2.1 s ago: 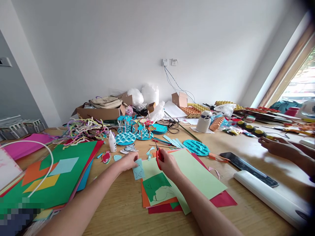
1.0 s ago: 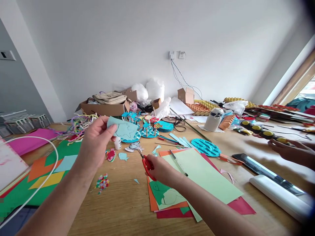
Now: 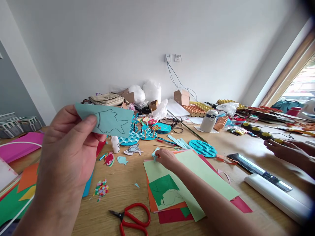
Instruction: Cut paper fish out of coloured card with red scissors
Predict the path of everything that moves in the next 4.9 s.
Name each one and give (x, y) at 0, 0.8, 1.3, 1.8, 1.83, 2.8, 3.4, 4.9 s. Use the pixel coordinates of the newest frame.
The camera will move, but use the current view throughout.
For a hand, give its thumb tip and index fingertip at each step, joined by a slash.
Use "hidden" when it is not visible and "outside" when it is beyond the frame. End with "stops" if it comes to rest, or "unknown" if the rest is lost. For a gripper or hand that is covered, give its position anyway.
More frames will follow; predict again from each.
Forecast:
light blue card with fish drawing: (106, 121) (117, 124) (119, 125) (121, 126) (122, 127) hidden (139, 153) hidden
red scissors: (130, 218) (130, 218) (130, 218) (130, 218) (130, 218) (130, 218) (130, 218) (165, 154)
left hand: (97, 118)/(95, 109) (107, 121)/(103, 114) (109, 121)/(106, 115) (113, 122)/(111, 115) (114, 122)/(111, 115) outside (140, 146)/(138, 148) unknown
right hand: (158, 159)/(156, 157) (139, 186)/(135, 184) (140, 183)/(139, 184) (150, 146)/(151, 144) (150, 145)/(151, 143) (143, 109)/(142, 114) (150, 141)/(147, 151) (153, 154)/(157, 155)

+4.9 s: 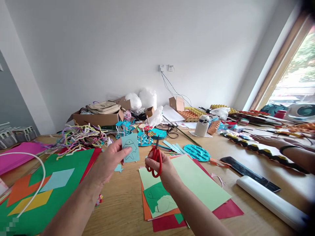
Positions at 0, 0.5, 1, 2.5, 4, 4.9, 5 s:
light blue card with fish drawing: hidden (137, 152) (129, 147) (131, 150) stops
red scissors: (156, 159) (155, 155) (148, 175) stops
right hand: (145, 159)/(149, 160) (142, 158)/(149, 156) (142, 168)/(145, 177) (142, 171)/(143, 179) stops

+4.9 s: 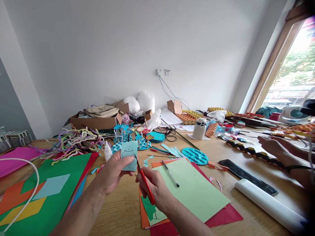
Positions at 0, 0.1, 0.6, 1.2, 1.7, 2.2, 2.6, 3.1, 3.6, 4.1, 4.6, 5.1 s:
left hand: (137, 156)/(134, 156) (137, 156)/(134, 156) (136, 156)/(134, 156) (135, 154)/(134, 155) (133, 155)/(132, 158) (133, 155)/(130, 158) (136, 157)/(130, 162) (136, 157)/(130, 161) (135, 154)/(135, 156) (138, 155)/(136, 158) stops

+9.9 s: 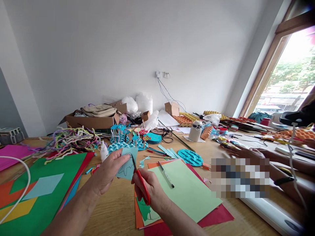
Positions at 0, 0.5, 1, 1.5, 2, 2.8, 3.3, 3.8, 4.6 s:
light blue card with fish drawing: (127, 163) (126, 164) (126, 164) (124, 164) (123, 165) (123, 166) (123, 168) (123, 168) (122, 176)
left hand: (134, 155)/(133, 157) (135, 154)/(136, 157) (135, 155)/(136, 157) (134, 155)/(134, 157) (132, 156)/(135, 157) (134, 157)/(135, 159) (133, 158)/(134, 161) (133, 159)/(134, 162) (136, 169)/(134, 173)

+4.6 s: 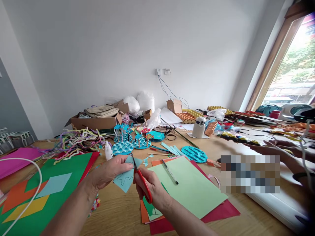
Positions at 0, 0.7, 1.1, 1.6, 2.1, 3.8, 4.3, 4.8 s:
light blue card with fish drawing: (125, 174) (121, 171) (129, 170) (127, 147) (119, 150) hidden (118, 153) (118, 152)
red scissors: (142, 180) (150, 164) (147, 156) (149, 143) (145, 143) (135, 174) stops
left hand: (139, 167)/(137, 171) (129, 165)/(127, 166) (133, 164)/(132, 159) (139, 149)/(133, 162) (129, 149)/(126, 158) unknown
right hand: (133, 172)/(136, 185) (137, 168)/(142, 165) (137, 161)/(143, 156) (138, 144)/(144, 143) (133, 144)/(140, 143) (128, 166)/(130, 180) (128, 164)/(130, 179) (130, 164)/(131, 179)

